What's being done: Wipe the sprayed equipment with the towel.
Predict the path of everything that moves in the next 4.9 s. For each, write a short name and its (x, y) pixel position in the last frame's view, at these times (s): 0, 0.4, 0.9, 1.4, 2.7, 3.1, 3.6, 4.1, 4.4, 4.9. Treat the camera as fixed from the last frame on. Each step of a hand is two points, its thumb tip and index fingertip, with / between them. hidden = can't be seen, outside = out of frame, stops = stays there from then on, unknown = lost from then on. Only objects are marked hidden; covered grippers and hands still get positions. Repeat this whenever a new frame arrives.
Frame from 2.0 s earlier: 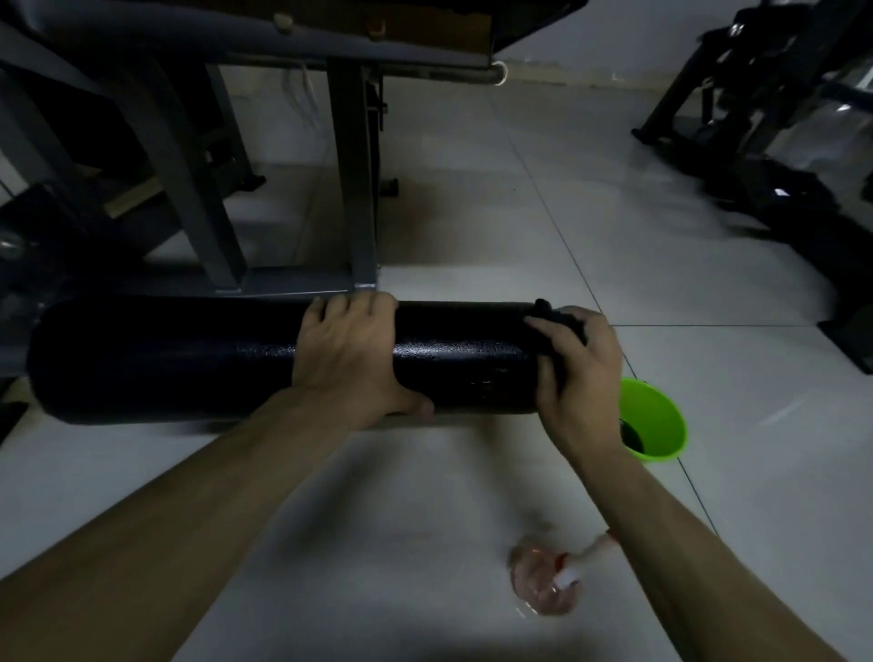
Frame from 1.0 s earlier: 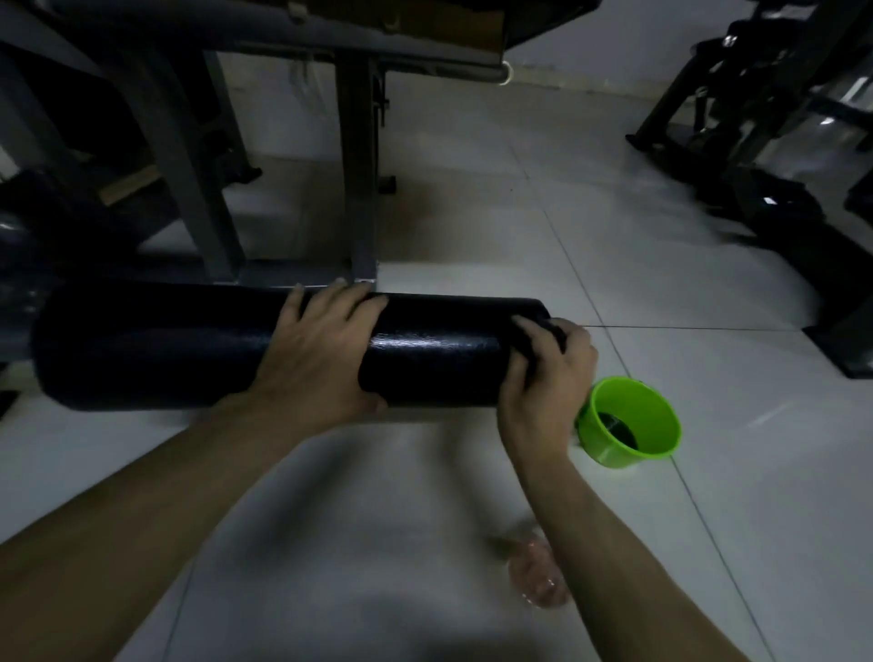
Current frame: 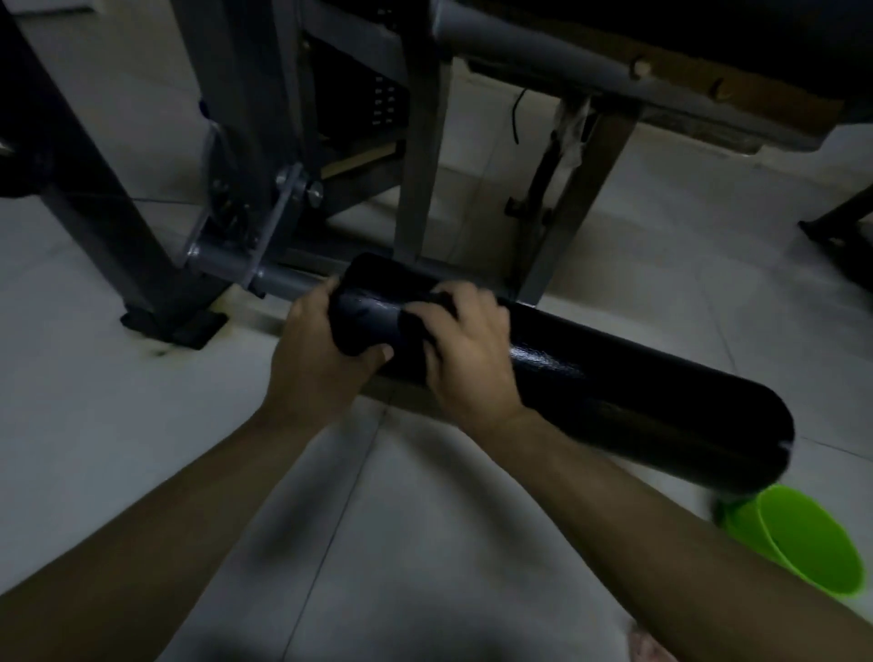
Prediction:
black towel: (439, 322) (535, 345) (334, 301) (409, 310) (822, 441) (719, 427) (648, 406) (590, 375) (734, 422) (411, 314)
black padded roller: (552, 374) (542, 368) (523, 363) (529, 366) (536, 361) (536, 364) (541, 367) (549, 368) (543, 366) (548, 371)
left hand: (392, 352)/(356, 287) (375, 339)/(340, 283) (358, 340)/(344, 299) (372, 337)/(340, 296) (563, 448)/(579, 347) (559, 428)/(582, 338) (583, 433)/(600, 330) (584, 419)/(592, 307) (469, 383)/(434, 265) (392, 356)/(331, 297)
right hand: (429, 341)/(415, 309) (532, 355)/(504, 326) (329, 308)/(315, 295) (400, 325)/(378, 305) (809, 455)/(793, 410) (703, 442)/(693, 392) (639, 423)/(621, 380) (588, 394)/(573, 355) (720, 435)/(699, 386) (414, 337)/(387, 312)

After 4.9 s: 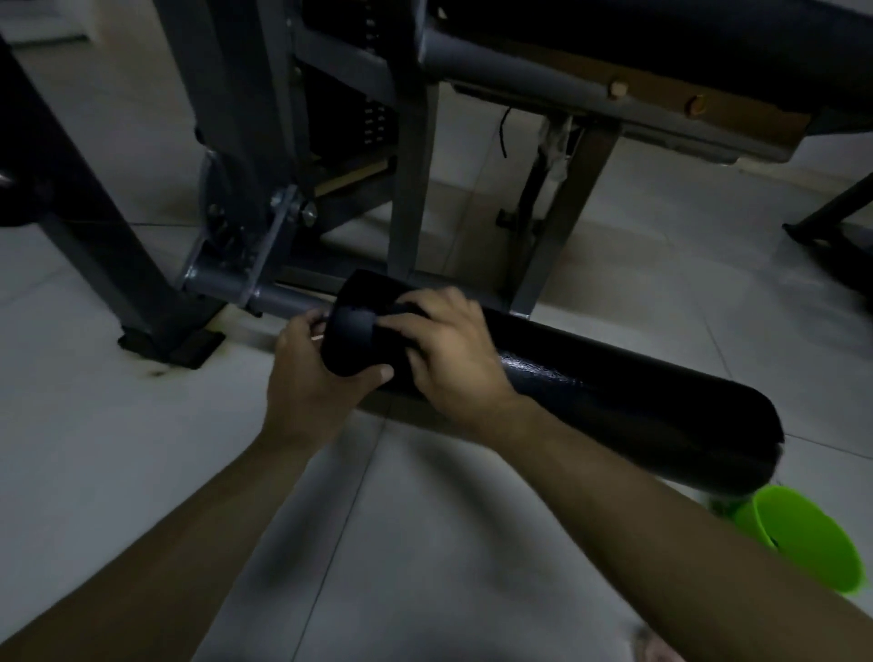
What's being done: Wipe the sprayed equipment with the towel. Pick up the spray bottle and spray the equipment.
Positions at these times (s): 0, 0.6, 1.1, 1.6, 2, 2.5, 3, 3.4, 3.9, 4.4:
black towel: (413, 329) (334, 302) (503, 325) (585, 356) (809, 422) (708, 542) (656, 566) (597, 534) (483, 500) (262, 530)
pink spray bottle with white and red nozzle: (656, 648) (656, 648) (656, 648) (656, 648) (656, 648) (656, 648) (680, 660) outside (577, 626) (409, 584)
left hand: (395, 371)/(334, 314) (374, 338)/(347, 313) (391, 343)/(343, 300) (512, 417)/(506, 327) (568, 425)/(566, 360) (710, 509)/(723, 522) (661, 533)/(662, 552) (599, 505)/(597, 513) (484, 473)/(483, 482) (246, 496)/(268, 497)
right hand: (416, 351)/(389, 328) (344, 311)/(323, 288) (501, 341)/(477, 313) (589, 379)/(560, 344) (802, 438)/(775, 403) (850, 604)/(855, 538) (708, 642)/(753, 611) (718, 599)/(716, 606) (556, 574)/(576, 591) (356, 544)/(381, 546)

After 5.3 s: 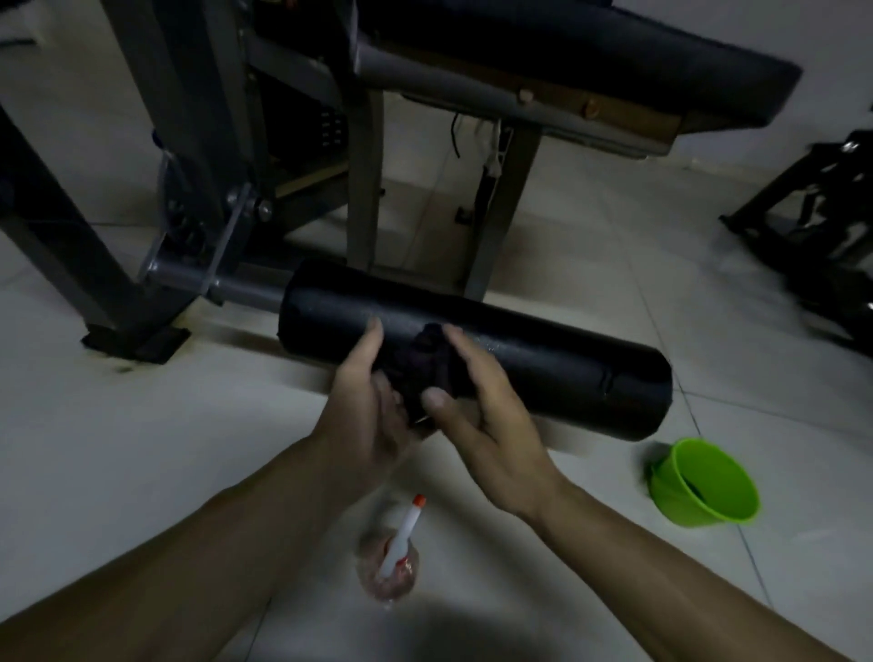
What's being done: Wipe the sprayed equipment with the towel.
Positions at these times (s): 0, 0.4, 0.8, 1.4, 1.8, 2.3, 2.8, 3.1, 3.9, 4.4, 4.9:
black towel: (423, 370) (431, 315) (309, 310) (434, 333) (415, 340) (482, 341) (639, 382) (613, 384) (627, 389) (651, 397) (548, 368)
black padded roller: (475, 351) (475, 351) (472, 347) (466, 340) (471, 341) (472, 347) (467, 347) (460, 346) (448, 340) (449, 343) (468, 343)
left hand: (378, 322)/(437, 344) (293, 338)/(277, 310) (298, 328)/(287, 310) (313, 312)/(292, 280) (364, 336)/(347, 276) (453, 396)/(450, 309) (483, 409)/(482, 313) (536, 434)/(532, 326) (528, 413)/(535, 327) (537, 409)/(541, 314) (434, 396)/(440, 309)
right hand: (431, 394)/(446, 333) (429, 324)/(428, 275) (320, 310)/(304, 282) (446, 341)/(421, 311) (429, 345)/(405, 321) (483, 347)/(473, 321) (642, 394)/(627, 355) (611, 394)/(592, 355) (624, 403)/(613, 354) (649, 415)/(637, 371) (557, 381)/(531, 346)

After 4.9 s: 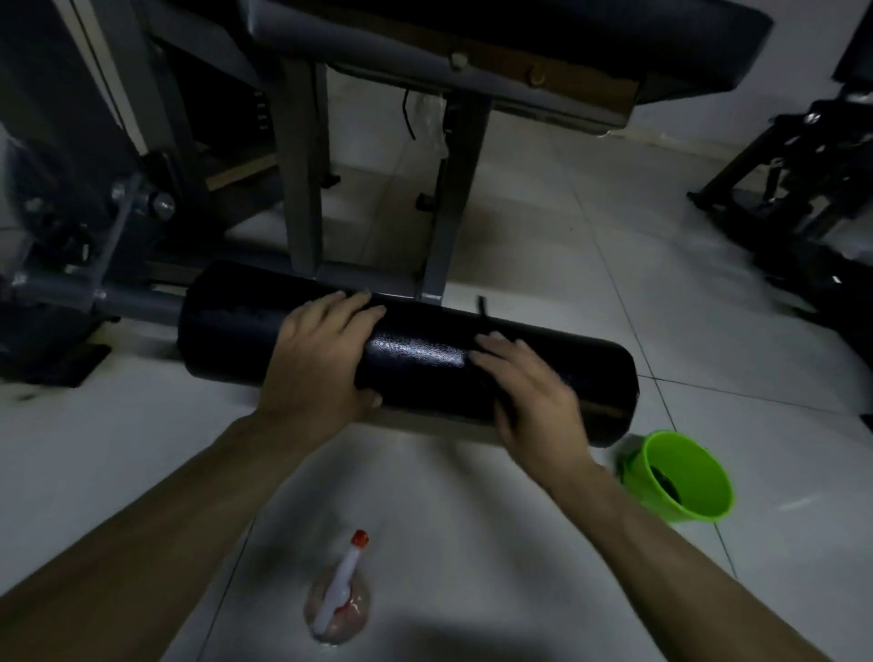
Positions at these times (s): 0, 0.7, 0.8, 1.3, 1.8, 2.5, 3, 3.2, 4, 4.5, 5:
black towel: (499, 377) (355, 341) (418, 350) (176, 324) (184, 321) (335, 335) (187, 315) (190, 323) (627, 406) (568, 380) (622, 399)
black padded roller: (408, 354) (427, 356) (420, 356) (404, 358) (404, 363) (407, 356) (402, 354) (406, 357) (396, 356) stops
left hand: (371, 416)/(374, 315) (291, 380)/(205, 282) (274, 375)/(208, 301) (232, 359)/(209, 332) (222, 339)/(210, 315) (242, 346)/(206, 287) (232, 351)/(208, 307) (229, 337)/(190, 289) (479, 437)/(497, 342) (486, 419)/(510, 328) (484, 424)/(510, 327)
right hand: (510, 392)/(480, 353) (377, 358)/(339, 325) (432, 365)/(398, 322) (188, 320)/(159, 291) (204, 321)/(174, 288) (323, 362)/(311, 292) (188, 324)/(167, 287) (198, 326)/(170, 302) (630, 417)/(605, 384) (567, 395)/(551, 357) (619, 413)/(602, 377)

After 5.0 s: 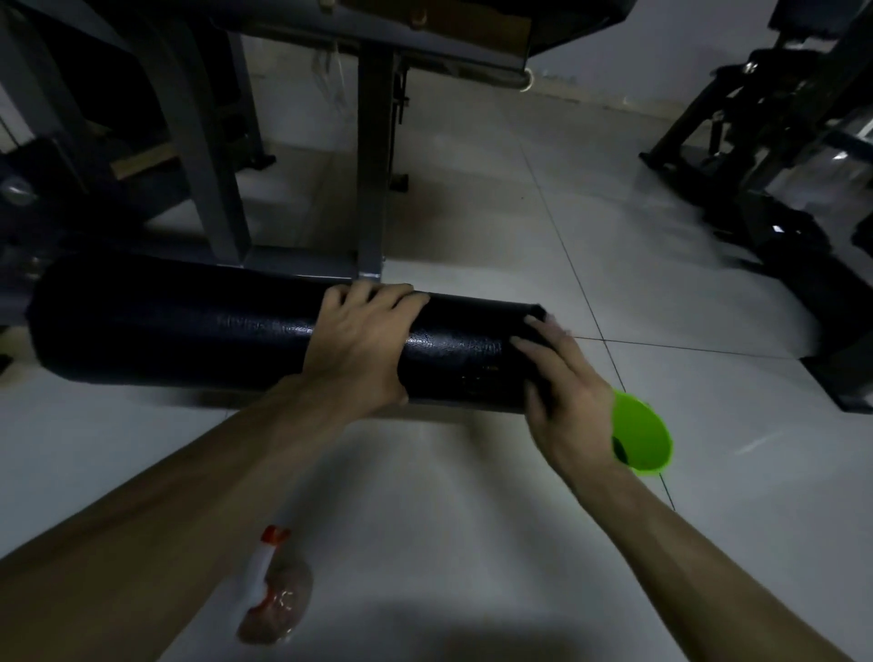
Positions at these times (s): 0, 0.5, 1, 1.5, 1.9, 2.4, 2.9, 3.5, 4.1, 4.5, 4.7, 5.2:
black towel: (537, 362) (552, 368) (387, 341) (206, 320) (346, 329) (137, 316) (17, 316) (101, 312) (296, 339) (500, 355) (450, 350) (564, 360)
black padded roller: (292, 336) (287, 335) (288, 333) (292, 334) (265, 332) (262, 335) (272, 341) (270, 337) (304, 337) (295, 337) (302, 335) (292, 336)
left hand: (398, 401)/(419, 297) (286, 409)/(291, 284) (267, 407)/(260, 290) (143, 375)/(76, 271) (105, 360)/(44, 286) (99, 357)/(35, 289) (95, 341)/(57, 299) (100, 339)/(59, 276) (251, 393)/(228, 286) (256, 402)/(224, 286) (340, 400)/(337, 296) (349, 407)/(372, 300)
right hand: (535, 377)/(516, 341) (556, 386)/(532, 344) (394, 358)/(359, 328) (216, 341)/(186, 310) (355, 353)/(316, 313) (158, 333)/(109, 312) (56, 324)/(0, 304) (120, 331)/(79, 304) (295, 358)/(273, 319) (513, 377)/(484, 332) (448, 373)/(430, 325) (560, 393)/(546, 344)

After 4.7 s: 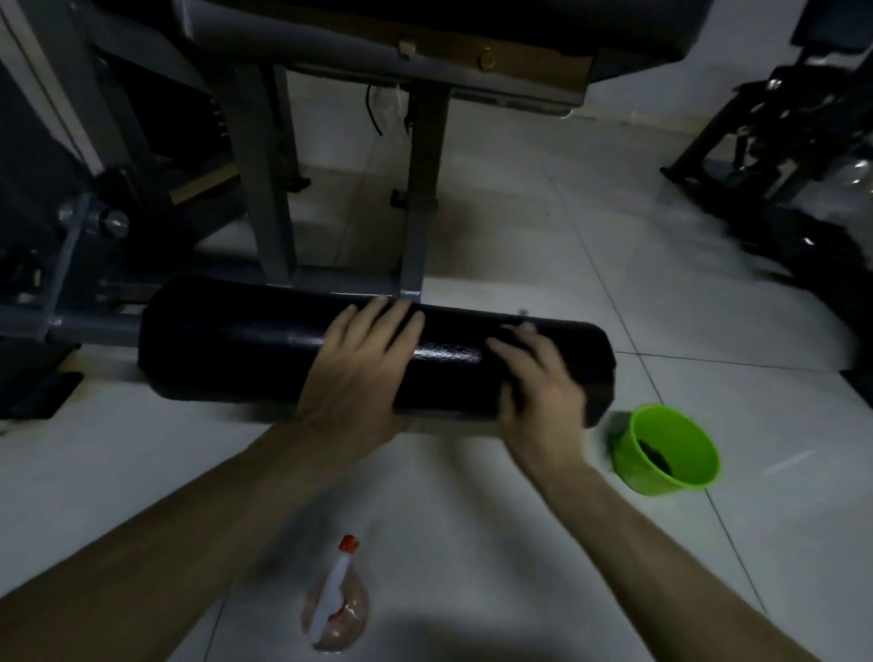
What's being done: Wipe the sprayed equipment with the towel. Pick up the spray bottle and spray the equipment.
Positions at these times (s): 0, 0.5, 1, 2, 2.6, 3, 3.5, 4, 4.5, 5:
black towel: (514, 366) (621, 375) (623, 380) (275, 346) (242, 337) (271, 336) (258, 323) (204, 453) (213, 541) (114, 505)
pink spray bottle with white and red nozzle: (336, 603) (336, 603) (336, 603) (336, 603) (336, 603) (336, 603) (336, 603) (336, 603) (334, 601) (256, 582)
black padded roller: (377, 354) (352, 354) (352, 354) (407, 353) (415, 353) (413, 351) (415, 349) (406, 358) stops
left hand: (409, 414)/(406, 316) (415, 421)/(435, 319) (422, 418)/(441, 315) (245, 381)/(168, 306) (173, 372)/(146, 342) (170, 365)/(142, 339) (175, 351)/(147, 320) (166, 410)/(250, 390) (203, 495)/(220, 497) (89, 452)/(137, 452)
right hand: (514, 388)/(494, 342) (618, 407)/(603, 359) (630, 411)/(606, 367) (280, 360)/(255, 327) (260, 361)/(207, 322) (289, 347)/(235, 321) (269, 340)/(224, 309) (201, 490)/(200, 375) (302, 655)/(332, 520) (185, 584)/(205, 478)

